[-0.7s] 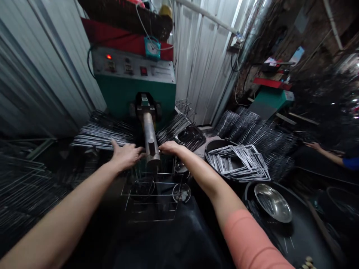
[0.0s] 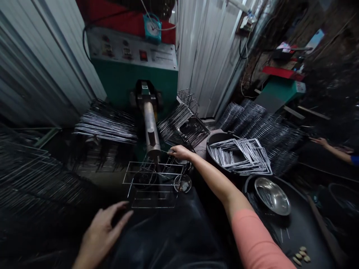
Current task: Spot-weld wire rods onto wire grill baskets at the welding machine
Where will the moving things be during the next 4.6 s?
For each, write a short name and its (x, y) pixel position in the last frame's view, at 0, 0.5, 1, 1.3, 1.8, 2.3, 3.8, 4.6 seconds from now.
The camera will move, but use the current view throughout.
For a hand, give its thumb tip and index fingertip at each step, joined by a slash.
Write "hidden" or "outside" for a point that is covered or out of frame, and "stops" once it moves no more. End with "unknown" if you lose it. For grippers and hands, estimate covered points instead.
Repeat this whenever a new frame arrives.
wire welding jig: (157, 166) (161, 175) (162, 174) (154, 177) (152, 209) (184, 237) (202, 229) (199, 227)
wire grill basket: (153, 184) (152, 185) (150, 184) (115, 208) outside (23, 252) (120, 195) (126, 197)
bunch of short wire rods: hidden hidden hidden hidden hidden (213, 221) (237, 224) (236, 227)
left hand: (128, 212)/(129, 204) (150, 200)/(126, 193) (147, 191)/(131, 187) (110, 216)/(95, 209) outside (47, 236)/(82, 212) (131, 182)/(136, 173) (136, 183)/(140, 175)
right hand: (167, 154)/(172, 157) (165, 156)/(174, 158) (166, 162)/(172, 161) (166, 169)/(170, 170) (168, 198)/(175, 199) (202, 225)/(207, 224) (225, 228)/(227, 230) (222, 230)/(225, 232)

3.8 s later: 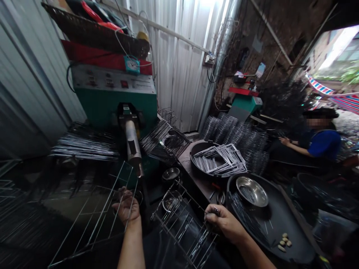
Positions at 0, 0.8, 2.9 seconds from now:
wire welding jig: (184, 224) (181, 223) (151, 257)
wire grill basket: (98, 217) (105, 218) outside
bunch of short wire rods: (214, 211) (212, 213) (184, 246)
left hand: (111, 201)/(117, 191) (117, 201)/(122, 193) outside
right hand: (203, 216)/(207, 220) (200, 218)/(205, 222) (169, 257)/(177, 252)

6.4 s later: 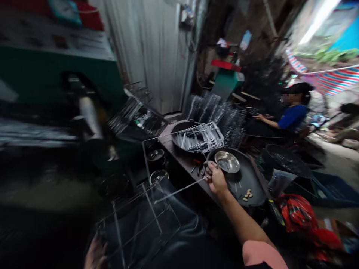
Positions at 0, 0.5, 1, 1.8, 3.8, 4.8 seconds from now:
wire welding jig: (137, 224) (135, 235) (136, 234) (136, 234) (140, 216) (140, 216)
rectangular wire frame: (174, 168) (138, 236) (138, 236) (138, 236) (141, 217) (141, 217)
rectangular wire frame: hidden hidden hidden hidden (177, 122) (169, 165)
bunch of short wire rods: hidden (178, 210) (169, 199) (167, 203) hidden (187, 172)
left hand: (102, 244)/(103, 229) (81, 256)/(93, 247) (99, 246)/(95, 243) (100, 250)/(97, 244) unknown
right hand: (205, 161)/(205, 165) (167, 214)/(170, 217) (163, 205)/(160, 200) (166, 208)/(158, 199) (175, 134)/(174, 136) (182, 172)/(182, 172)

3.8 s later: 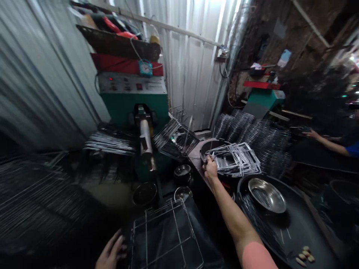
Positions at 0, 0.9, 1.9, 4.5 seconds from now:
wire welding jig: (165, 239) (165, 239) (161, 248) (159, 253)
rectangular wire frame: (167, 241) (167, 241) (163, 253) (160, 256)
rectangular wire frame: (209, 142) (198, 185) (159, 244) (159, 249)
bent wire grid panel: hidden (103, 172) hidden (95, 224)
bunch of short wire rods: hidden (215, 197) (201, 230) (171, 226)
right hand: (206, 153)/(204, 155) (211, 196)/(210, 195) (193, 231)/(190, 231) (161, 230)/(158, 218)

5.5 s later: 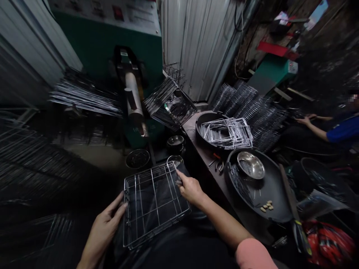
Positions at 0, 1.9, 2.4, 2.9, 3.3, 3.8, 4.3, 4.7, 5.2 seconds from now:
wire welding jig: (155, 205) (157, 204) (155, 208) (141, 216) (142, 224) (143, 207) (132, 174) (134, 167) (132, 165)
rectangular wire frame: (156, 207) (158, 206) (156, 210) (141, 221) (142, 230) (143, 213) (131, 177) (133, 171) (131, 168)
rectangular wire frame: (155, 203) (157, 202) (155, 206) (140, 215) (140, 224) (141, 208) (130, 173) (132, 168) (130, 166)
bent wire grid panel: (154, 203) (155, 203) (154, 207) (138, 221) (135, 229) (135, 213) (122, 176) (127, 171) (126, 168)
bunch of short wire rods: hidden (189, 167) (194, 180) (188, 200) (191, 205) (205, 187) (183, 174) (159, 158) (154, 161)
right hand: (178, 186)/(175, 170) (186, 164)/(187, 163) (192, 178)/(192, 177) (188, 197)/(187, 194) (189, 200)/(189, 196) (199, 187)/(200, 183) (179, 183)/(178, 175) (150, 163)/(154, 162) (147, 167)/(143, 162)

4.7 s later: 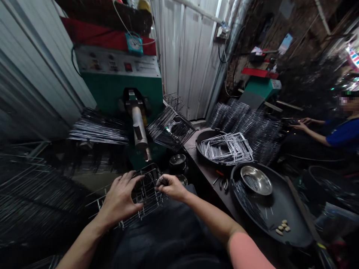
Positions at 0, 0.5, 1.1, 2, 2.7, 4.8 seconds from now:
wire welding jig: (139, 194) (136, 192) (135, 192) (135, 189) (136, 183) hidden
rectangular wire frame: (138, 198) (135, 195) (134, 194) (134, 191) (135, 185) hidden
rectangular wire frame: (137, 195) (134, 193) (133, 192) (133, 189) (134, 183) hidden
bent wire grid panel: (132, 199) (131, 196) (130, 194) (128, 193) (130, 186) hidden
bunch of short wire rods: (162, 182) (158, 185) (155, 185) (153, 178) (153, 172) hidden
left hand: (140, 201)/(144, 177) (137, 195)/(143, 175) (133, 194)/(140, 175) (134, 186)/(139, 169) (135, 178)/(139, 161) unknown
right hand: (154, 188)/(157, 187) (151, 193)/(147, 188) (152, 193)/(147, 190) (149, 184)/(146, 182) (150, 176)/(145, 173) (239, 195)/(241, 195)

